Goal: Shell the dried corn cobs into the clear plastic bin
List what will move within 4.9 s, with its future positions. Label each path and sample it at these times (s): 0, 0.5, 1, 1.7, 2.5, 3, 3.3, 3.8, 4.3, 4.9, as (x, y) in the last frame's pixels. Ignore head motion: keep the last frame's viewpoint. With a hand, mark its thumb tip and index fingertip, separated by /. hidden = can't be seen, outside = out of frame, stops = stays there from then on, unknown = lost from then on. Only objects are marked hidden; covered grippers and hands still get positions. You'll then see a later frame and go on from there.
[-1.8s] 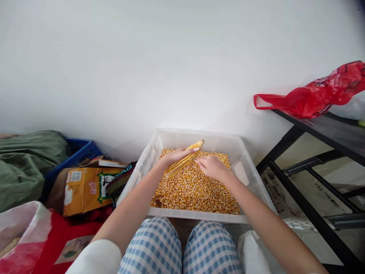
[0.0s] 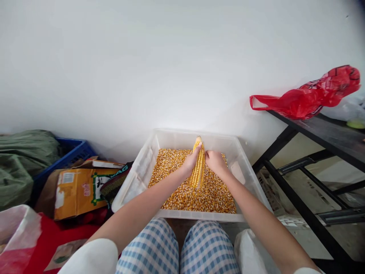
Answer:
dried yellow corn cob: (198, 164) (187, 157) (186, 157) (182, 161) (177, 162) (182, 160) (185, 159) (182, 162) (180, 164) (179, 164)
small green-handled screwdriver: (205, 154) (197, 149) (197, 151) (196, 156) (189, 163) (194, 153) (195, 155) (196, 153) (192, 161) (191, 163)
left hand: (196, 146)/(204, 155) (187, 140)/(194, 151) (189, 142)/(195, 154) (193, 149)/(193, 157) (187, 157)/(185, 159) unknown
right hand: (204, 153)/(205, 157) (200, 151)/(199, 156) (200, 153)/(200, 157) (199, 158)/(199, 162) (194, 164)/(194, 169) (197, 157)/(198, 161) (197, 157)/(197, 161) (197, 156)/(197, 160) (195, 164)/(196, 166) (195, 164)/(196, 167)

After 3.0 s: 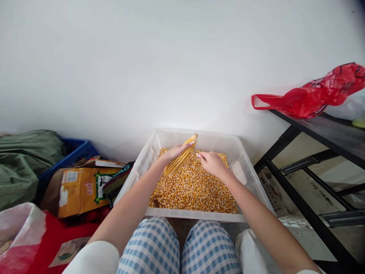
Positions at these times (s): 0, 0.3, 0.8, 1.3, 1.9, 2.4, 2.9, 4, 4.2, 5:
small green-handled screwdriver: (196, 153) (196, 155) (197, 153) (193, 161) (193, 163) (197, 158) (192, 161) (194, 156) (191, 160) (194, 156)
right hand: (199, 156)/(199, 161) (198, 157)/(199, 161) (199, 155)/(199, 160) (197, 164)/(197, 166) (197, 164)/(198, 167) (199, 160)/(199, 162) (195, 163)/(196, 165) (197, 158)/(198, 162) (194, 164)/(196, 167) (196, 159)/(197, 161)

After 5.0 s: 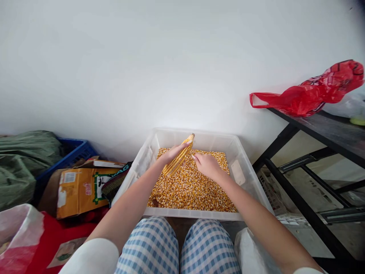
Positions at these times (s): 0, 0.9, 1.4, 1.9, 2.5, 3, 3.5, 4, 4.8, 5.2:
dried yellow corn cob: (179, 158) (181, 159) (181, 160) (181, 161) (180, 166) (180, 168) (180, 169) (178, 166) (181, 165) (181, 165)
small green-handled screwdriver: (192, 155) (190, 158) (188, 160) (193, 154) (189, 159) (191, 161) stops
right hand: (194, 158)/(195, 161) (193, 159)/(194, 161) (191, 162)/(191, 163) (196, 155)/(196, 159) (193, 160)/(193, 163) (193, 163)/(194, 165) stops

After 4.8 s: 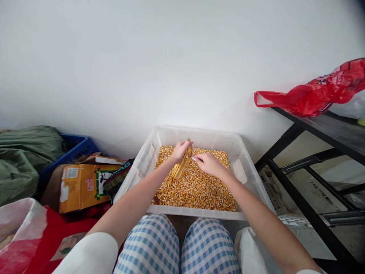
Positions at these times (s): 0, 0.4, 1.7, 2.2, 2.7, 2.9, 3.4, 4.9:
left hand: (192, 141)/(193, 150) (191, 141)/(192, 149) (198, 154)/(191, 158) (199, 157)/(192, 160) (190, 139)/(192, 149) (190, 140)/(192, 149) (191, 141)/(193, 150) (194, 146)/(191, 155)
right hand: (196, 159)/(196, 165) (195, 161)/(196, 167) (194, 165)/(193, 166) (192, 168)/(190, 169) (196, 156)/(195, 160) (196, 157)/(196, 161) (196, 157)/(197, 161) (195, 161)/(195, 165)

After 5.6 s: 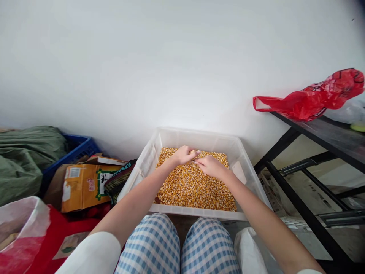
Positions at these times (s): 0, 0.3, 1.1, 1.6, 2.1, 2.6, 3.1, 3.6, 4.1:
dried yellow corn cob: (178, 165) (171, 157) (181, 166) (179, 167) (179, 165) (181, 165) (180, 167) (173, 162) (181, 165)
left hand: (197, 153)/(191, 159) (199, 158)/(191, 161) (195, 144)/(194, 153) (200, 155)/(192, 161) (192, 143)/(194, 154) (192, 142)/(194, 152) (197, 148)/(193, 157) (201, 155)/(195, 163) (190, 143)/(194, 153)

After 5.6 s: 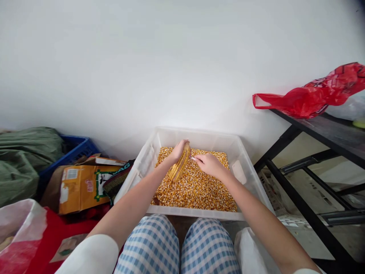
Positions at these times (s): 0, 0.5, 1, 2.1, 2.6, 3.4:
dried yellow corn cob: (180, 164) (187, 167) stops
small green-handled screwdriver: (192, 158) (200, 153) stops
right hand: (196, 160)/(197, 165) (191, 155)/(197, 158) (190, 157)/(194, 155) (189, 159)/(195, 156) (189, 160)/(194, 157) (188, 164)/(195, 157)

